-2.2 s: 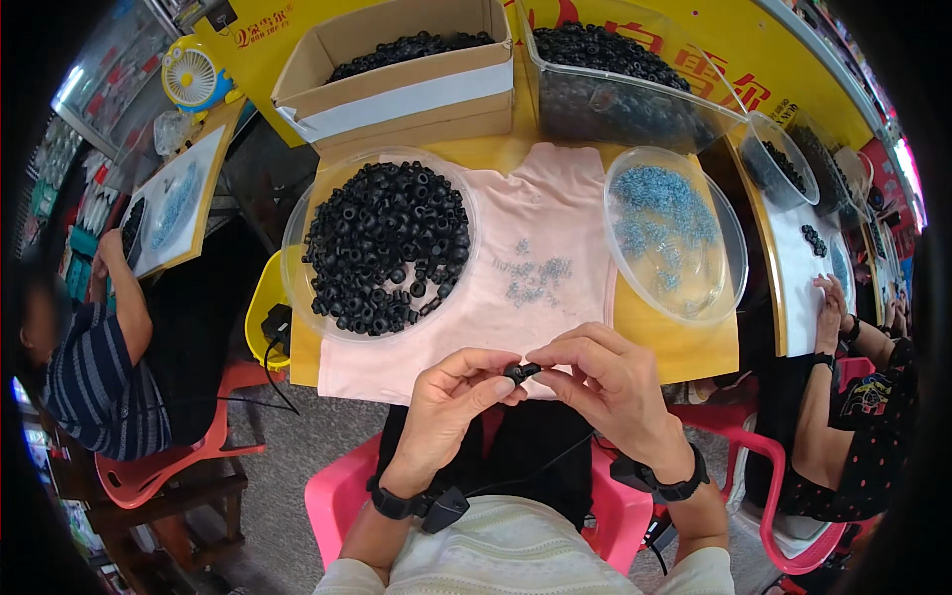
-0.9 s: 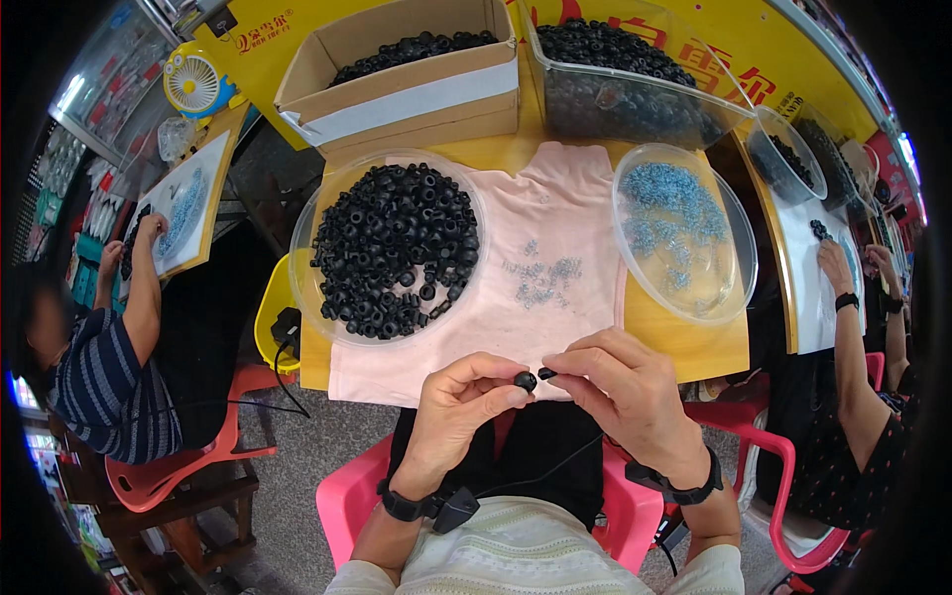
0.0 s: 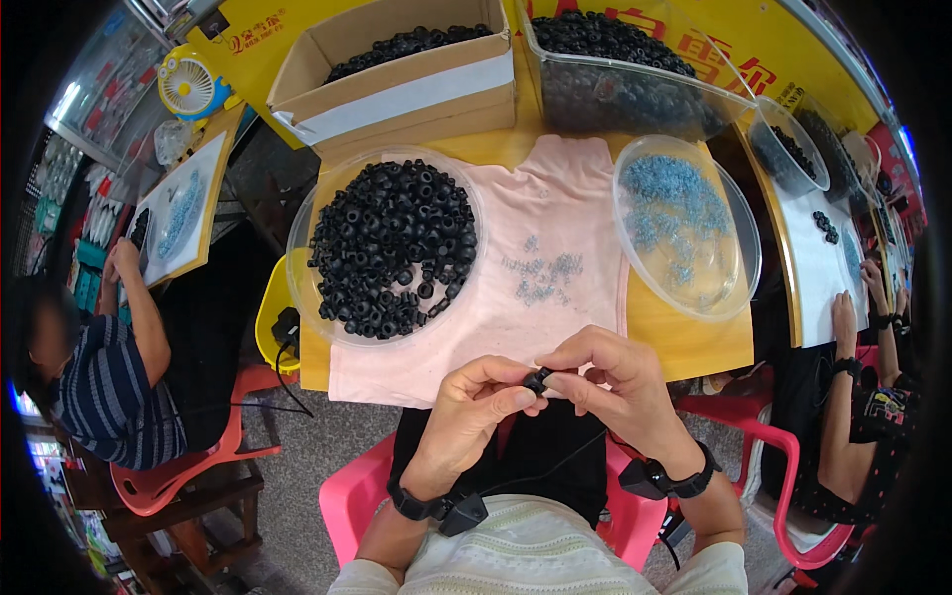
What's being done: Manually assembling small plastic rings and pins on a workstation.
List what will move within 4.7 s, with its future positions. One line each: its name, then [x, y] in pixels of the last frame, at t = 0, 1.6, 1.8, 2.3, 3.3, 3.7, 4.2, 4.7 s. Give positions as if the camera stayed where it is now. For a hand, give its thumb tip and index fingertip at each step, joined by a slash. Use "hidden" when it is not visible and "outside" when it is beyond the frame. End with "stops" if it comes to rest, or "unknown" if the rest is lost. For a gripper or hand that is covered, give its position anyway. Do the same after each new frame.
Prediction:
black plastic ring housing: [533, 382] [560, 384] [564, 383] [562, 371] [668, 91] hidden hidden hidden
left hand: [524, 397]/[527, 375] [546, 380]/[560, 370] [547, 378]/[558, 373] [549, 375]/[565, 371] [409, 313]/[428, 302] [415, 295]/[412, 283] [430, 302]/[426, 288] [430, 307]/[419, 294]
right hand: [554, 381]/[545, 363] [565, 391]/[567, 362] [560, 398]/[563, 359] [561, 385]/[570, 349] [650, 110]/[671, 108] [658, 56]/[663, 39] [578, 307]/[586, 299] [574, 311]/[581, 306]

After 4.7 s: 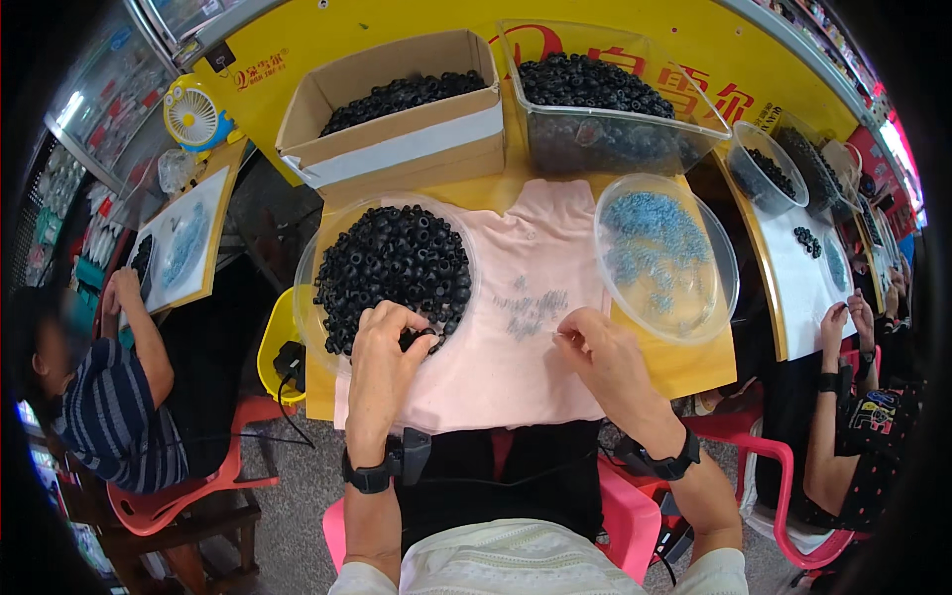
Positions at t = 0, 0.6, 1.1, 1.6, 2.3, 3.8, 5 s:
black plastic ring housing: hidden [500, 400] [528, 416] [529, 423] [465, 420] [539, 403] [542, 394]
small metal spring: hidden [546, 382] hidden hidden [465, 420] [542, 403] hidden
left hand: [429, 342]/[419, 330] [492, 407]/[494, 384] [520, 432]/[520, 400] [521, 434]/[525, 406] [461, 424]/[459, 407] [533, 418]/[532, 390] [534, 405]/[538, 387]
right hand: [563, 342]/[569, 337] [561, 391]/[556, 373] [549, 427]/[555, 411] [535, 422]/[541, 410] [436, 341]/[429, 335] [573, 392]/[562, 379] [557, 390]/[553, 377]

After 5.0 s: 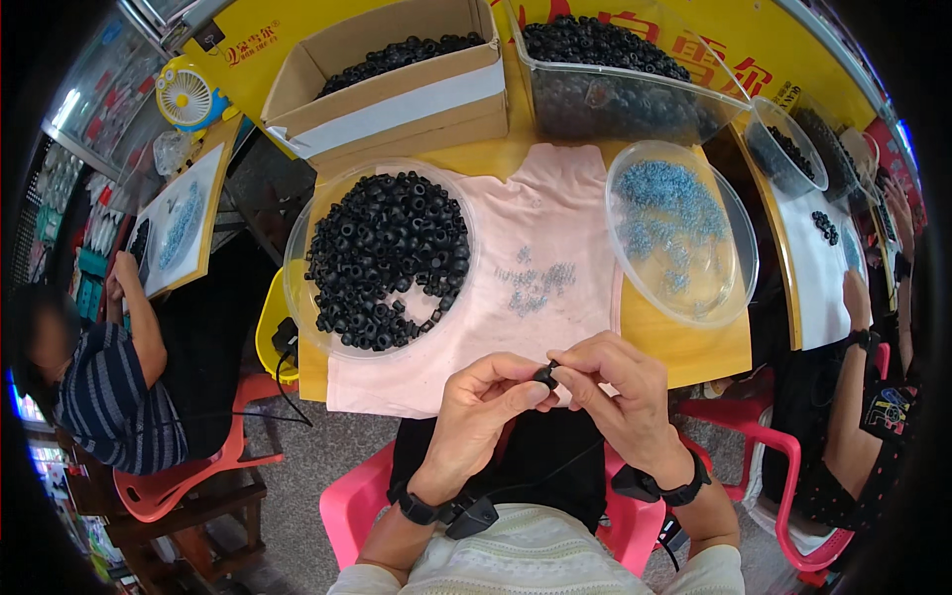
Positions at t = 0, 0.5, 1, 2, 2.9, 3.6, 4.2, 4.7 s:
black plastic ring housing: [543, 378] [544, 379] [553, 384] [563, 380] hidden hidden hidden hidden
left hand: [535, 390]/[540, 370] [530, 387]/[539, 374] [534, 387]/[543, 384] [550, 372]/[553, 365] [543, 372]/[564, 371] [407, 340]/[422, 318] [384, 331]/[379, 311] [405, 319]/[400, 299]
right hand: [559, 374]/[556, 360] [558, 395]/[560, 356] [560, 399]/[564, 362] [562, 395]/[570, 353] [548, 386]/[560, 368] [641, 93]/[649, 74] [562, 220]/[565, 216] [538, 254]/[536, 252]

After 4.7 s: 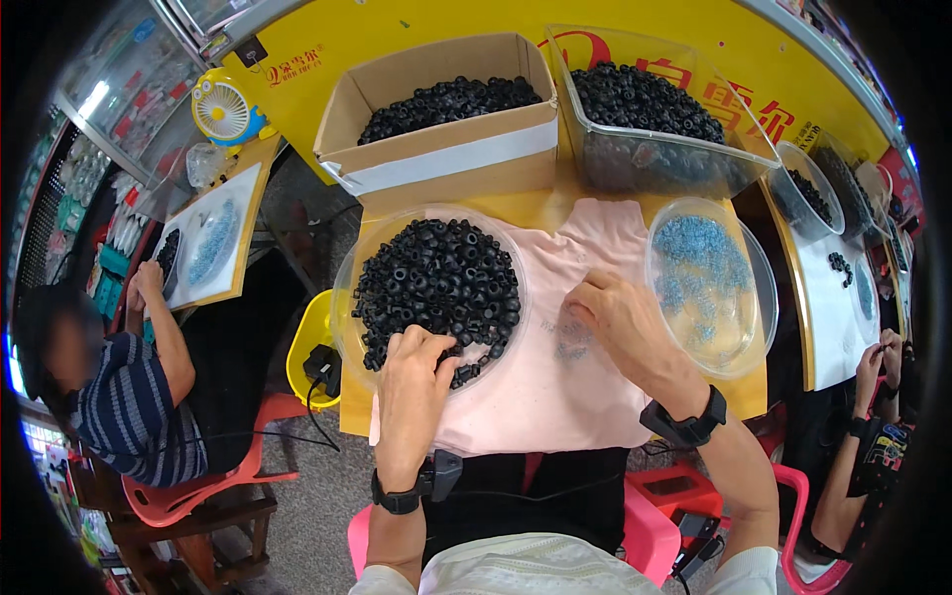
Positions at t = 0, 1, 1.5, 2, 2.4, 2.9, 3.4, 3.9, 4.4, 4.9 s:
left hand: [452, 361]/[447, 342] [563, 396]/[571, 369] [566, 401]/[567, 384] [568, 386]/[570, 375] [567, 386]/[569, 374] [565, 380]/[566, 371] [568, 383]/[568, 367] [571, 383]/[571, 365] [570, 390]/[571, 370] [561, 389]/[562, 372]
right hand: [581, 306]/[579, 303] [583, 382]/[582, 377] [587, 395]/[584, 389] [587, 389]/[588, 383] [583, 386]/[580, 382] [579, 387]/[578, 382] [584, 394]/[585, 381] [587, 383]/[584, 385] [588, 379]/[579, 386] [582, 384]/[576, 381]

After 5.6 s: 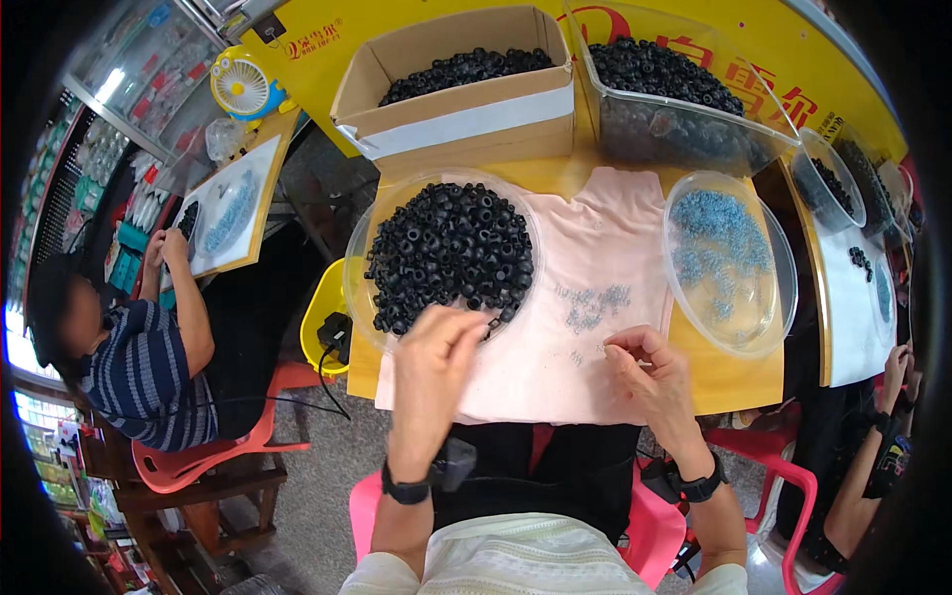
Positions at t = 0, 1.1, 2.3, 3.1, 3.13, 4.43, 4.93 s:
small metal spring: hidden [611, 356] [517, 426] [514, 422] [517, 422] [568, 416] hidden
black plastic ring housing: hidden [536, 399] [514, 425] [511, 419] [514, 420] [566, 416] [584, 414]
small black plastic pin: hidden hidden hidden [580, 337] [593, 341] [608, 386] [602, 409]
left hand: [478, 331]/[481, 316] [530, 416]/[539, 380] [505, 433]/[512, 414] [503, 427]/[507, 409] [506, 427]/[508, 408] [554, 426]/[562, 405] [576, 430]/[578, 404]
right hand: [611, 349]/[610, 349] [619, 365]/[618, 355] [517, 351]/[531, 344] [580, 352]/[582, 340] [593, 354]/[595, 342] [614, 391]/[616, 378] [609, 416]/[612, 402]

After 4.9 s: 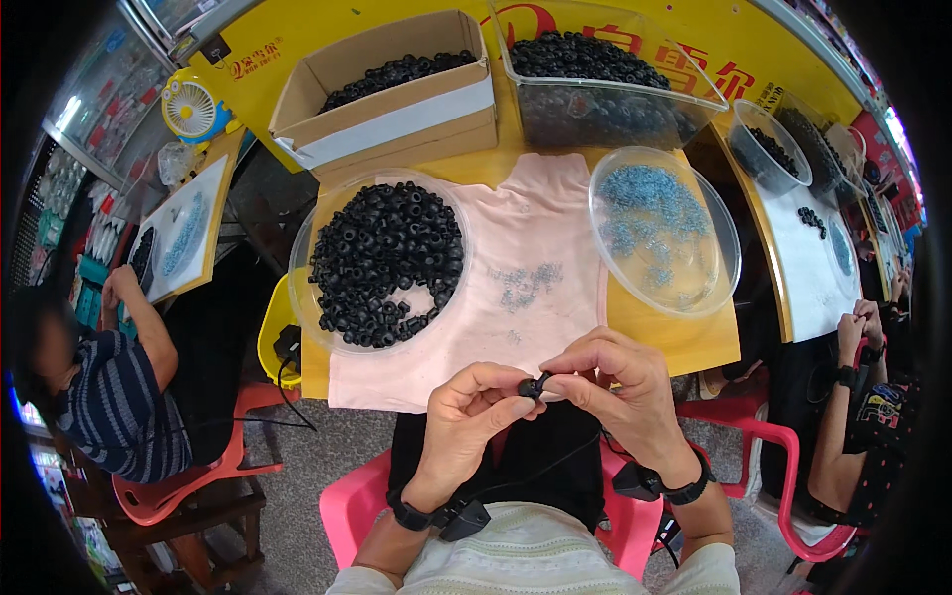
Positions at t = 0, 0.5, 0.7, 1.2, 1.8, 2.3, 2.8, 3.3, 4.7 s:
black plastic ring housing: [528, 388] [524, 387] [526, 382] [530, 381] [543, 389] [541, 381] [540, 372] hidden hidden
left hand: [522, 404]/[521, 379] [522, 403]/[519, 376] [522, 397]/[521, 372] [517, 392]/[522, 374] [527, 396]/[532, 389] [527, 378]/[534, 366] [524, 373]/[541, 365] [497, 385]/[516, 381] [416, 320]/[413, 303]
right hand: [551, 385]/[552, 371] [544, 382]/[548, 366] [540, 379]/[547, 364] [547, 395]/[547, 360] [546, 401]/[550, 372] [544, 399]/[549, 367] [536, 389]/[548, 347] [510, 405]/[530, 384] [550, 328]/[552, 320]

